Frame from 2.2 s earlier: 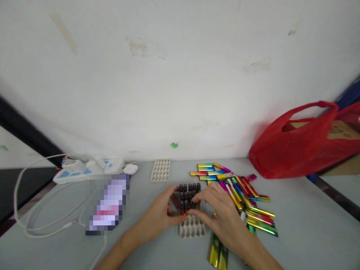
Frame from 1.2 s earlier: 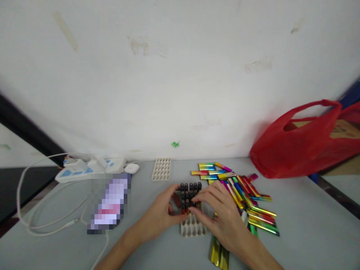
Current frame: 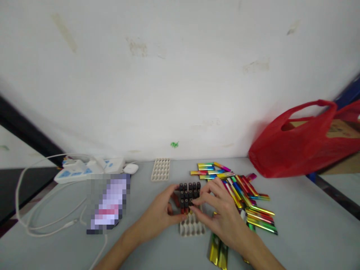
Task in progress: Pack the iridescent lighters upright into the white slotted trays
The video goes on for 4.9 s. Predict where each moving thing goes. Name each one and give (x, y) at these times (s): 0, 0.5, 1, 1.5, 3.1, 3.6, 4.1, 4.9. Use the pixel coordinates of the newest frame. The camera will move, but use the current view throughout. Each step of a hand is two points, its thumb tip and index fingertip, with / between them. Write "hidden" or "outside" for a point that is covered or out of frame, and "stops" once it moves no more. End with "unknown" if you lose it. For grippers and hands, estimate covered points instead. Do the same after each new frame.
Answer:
green-gold iridescent lighter: (214, 249) (214, 249) (214, 249) (214, 249) hidden hidden (218, 227) (214, 195)

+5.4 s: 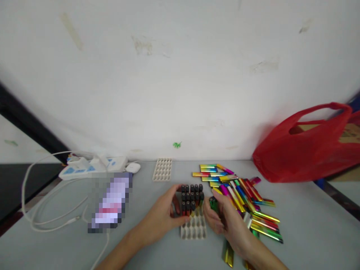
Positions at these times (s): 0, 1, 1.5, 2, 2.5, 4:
green-gold iridescent lighter: (215, 208) (211, 213) (211, 211) (211, 212) (211, 209) (197, 209)
right hand: (210, 190)/(216, 219) (206, 198)/(209, 223) (205, 193)/(210, 221) (205, 195)/(211, 222) (207, 192)/(210, 218) (200, 211)/(197, 203)

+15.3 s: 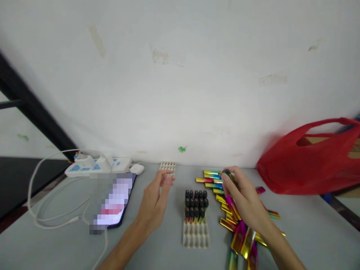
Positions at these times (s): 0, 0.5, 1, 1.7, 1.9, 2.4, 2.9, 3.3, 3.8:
green-gold iridescent lighter: (228, 178) (227, 190) (222, 197) (220, 197) (220, 197) (218, 199) (218, 201) (216, 201) hidden
left hand: (170, 175)/(174, 174) (170, 180)/(178, 182) (177, 184)/(179, 183) (181, 190)/(181, 185) stops
right hand: (223, 174)/(222, 181) (226, 175)/(228, 200) (219, 183)/(225, 207) (217, 183)/(223, 208) (216, 183)/(223, 208) (215, 185)/(221, 210) (213, 187)/(220, 211) (213, 186)/(217, 211) unknown

